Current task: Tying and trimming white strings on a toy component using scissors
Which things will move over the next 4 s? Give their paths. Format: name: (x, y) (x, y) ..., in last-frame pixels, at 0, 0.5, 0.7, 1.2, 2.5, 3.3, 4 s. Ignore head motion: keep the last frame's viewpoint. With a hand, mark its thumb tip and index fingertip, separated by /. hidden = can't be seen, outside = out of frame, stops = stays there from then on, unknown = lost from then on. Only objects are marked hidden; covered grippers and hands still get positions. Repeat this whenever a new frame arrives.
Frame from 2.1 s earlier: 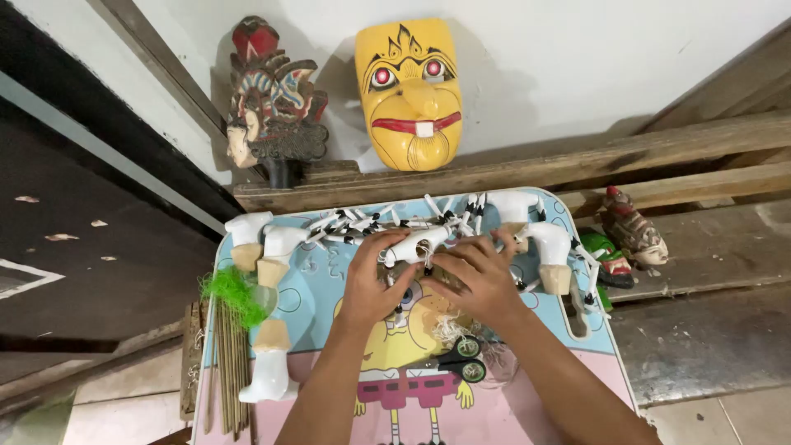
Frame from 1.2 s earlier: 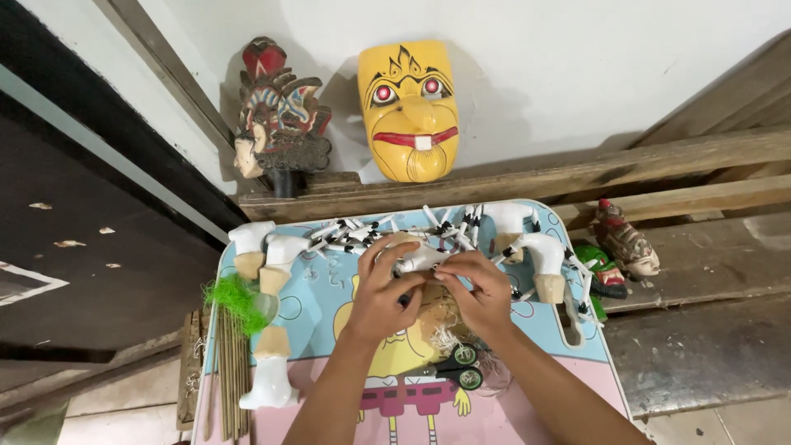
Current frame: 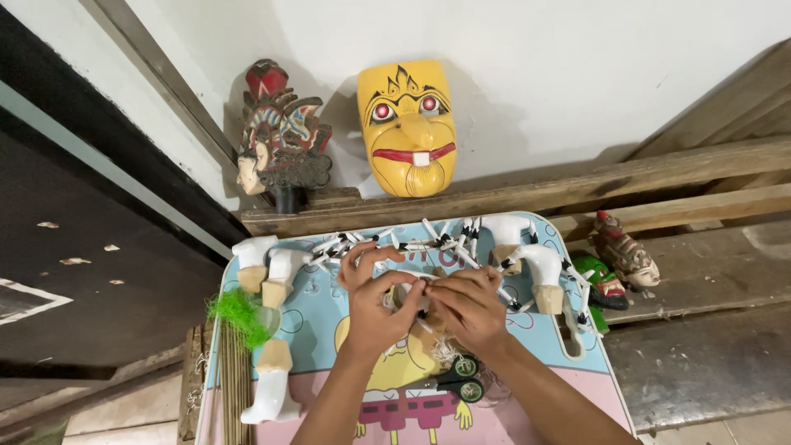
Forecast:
right hand: (432, 293)/(427, 292) (433, 282)/(432, 281) stops

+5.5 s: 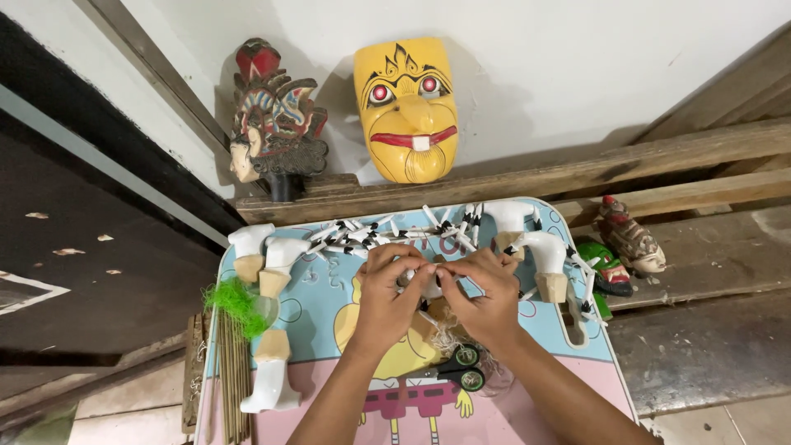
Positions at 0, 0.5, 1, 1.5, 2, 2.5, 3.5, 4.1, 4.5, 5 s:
left hand: (432, 267)/(429, 273) (429, 265)/(428, 270) (430, 265)/(425, 269) (431, 265)/(434, 255) (440, 275)/(438, 259) (435, 270)/(436, 260) (433, 273)/(436, 268) stops

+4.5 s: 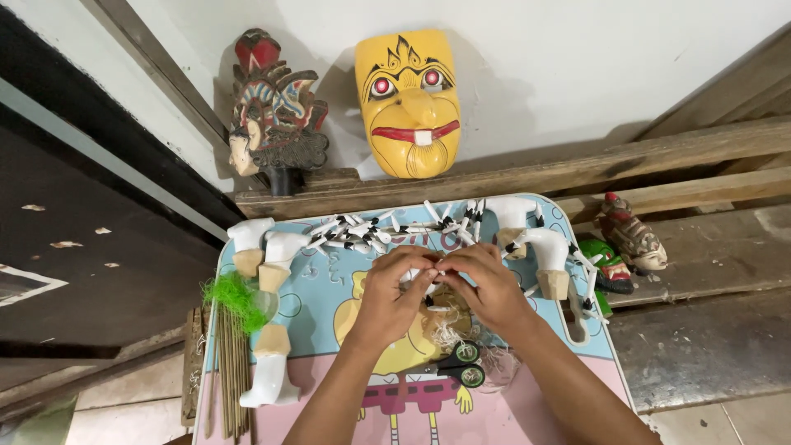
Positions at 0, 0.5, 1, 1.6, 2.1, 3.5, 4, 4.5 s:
right hand: (442, 274)/(437, 265) (444, 270)/(441, 262) (447, 269)/(441, 263) (444, 271)/(444, 260) (445, 268)/(444, 261) (453, 268)/(454, 269) (458, 266)/(457, 268) (445, 266)/(448, 267)

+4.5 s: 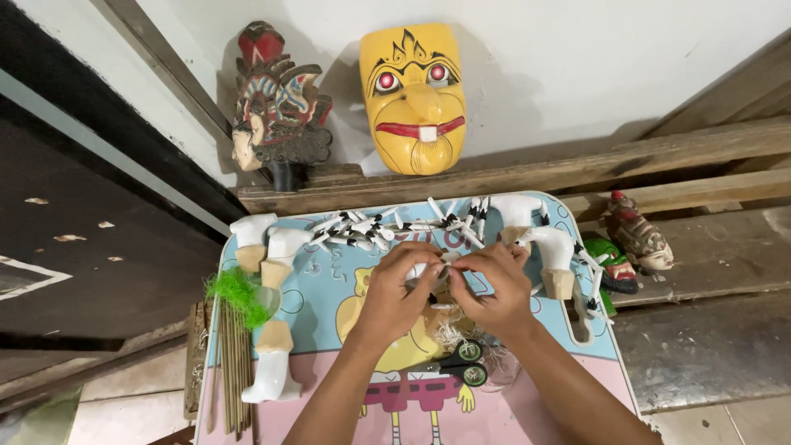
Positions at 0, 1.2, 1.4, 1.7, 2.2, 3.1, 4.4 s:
right hand: (450, 264)/(452, 266) (456, 267)/(457, 266) (457, 268)/(461, 267) (448, 275)/(452, 252) (451, 269)/(448, 266) (448, 271)/(454, 274) (437, 295)/(445, 249)

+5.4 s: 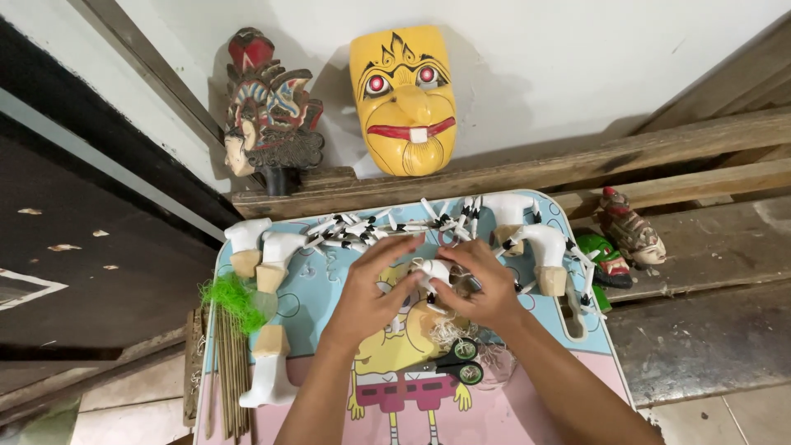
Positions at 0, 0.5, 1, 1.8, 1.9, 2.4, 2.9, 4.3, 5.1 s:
white wooden toy animal with strings: (434, 272) (434, 272) (434, 281) (445, 290) (445, 291) (447, 286) (446, 285) (442, 279) (439, 277)
left hand: (424, 273)/(426, 238) (413, 271)/(408, 278) (415, 274)/(419, 279) (420, 287)/(409, 305) (418, 284)/(407, 304) (425, 267)/(422, 290) (416, 258)/(413, 283) (399, 274)/(373, 295) (393, 275)/(406, 249)
right hand: (431, 281)/(439, 252) (434, 277)/(440, 253) (442, 278)/(423, 260) (429, 292)/(432, 284) (426, 292)/(430, 283) (429, 288)/(434, 278) (432, 281)/(431, 276) stops

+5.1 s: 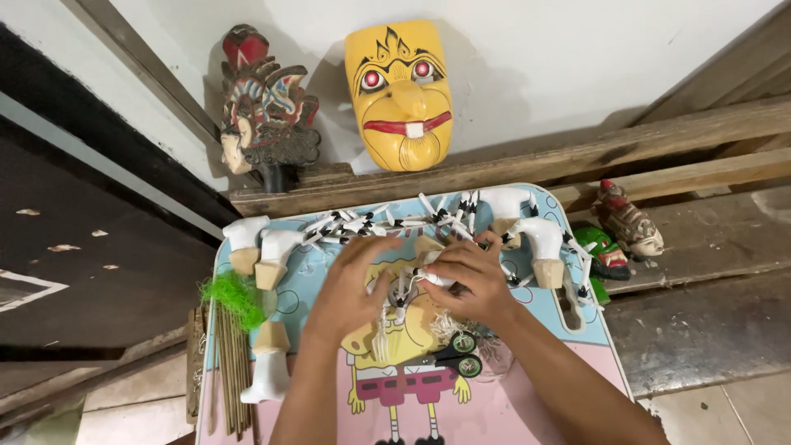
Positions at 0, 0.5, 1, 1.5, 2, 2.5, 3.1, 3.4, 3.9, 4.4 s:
left hand: (391, 270)/(403, 243) (410, 280)/(417, 275) (401, 296)/(409, 298) (379, 279)/(388, 274) (384, 286)/(383, 276) (376, 283)/(376, 279) (378, 289)/(376, 286) (367, 287)/(367, 286) stops
right hand: (422, 278)/(424, 272) (419, 279)/(425, 272) (417, 277)/(423, 274) (422, 271)/(421, 263) (421, 272)/(422, 266) (422, 282)/(420, 267) (422, 289)/(416, 276) (424, 290)/(417, 277) (431, 313)/(430, 306) (482, 350)/(468, 354)

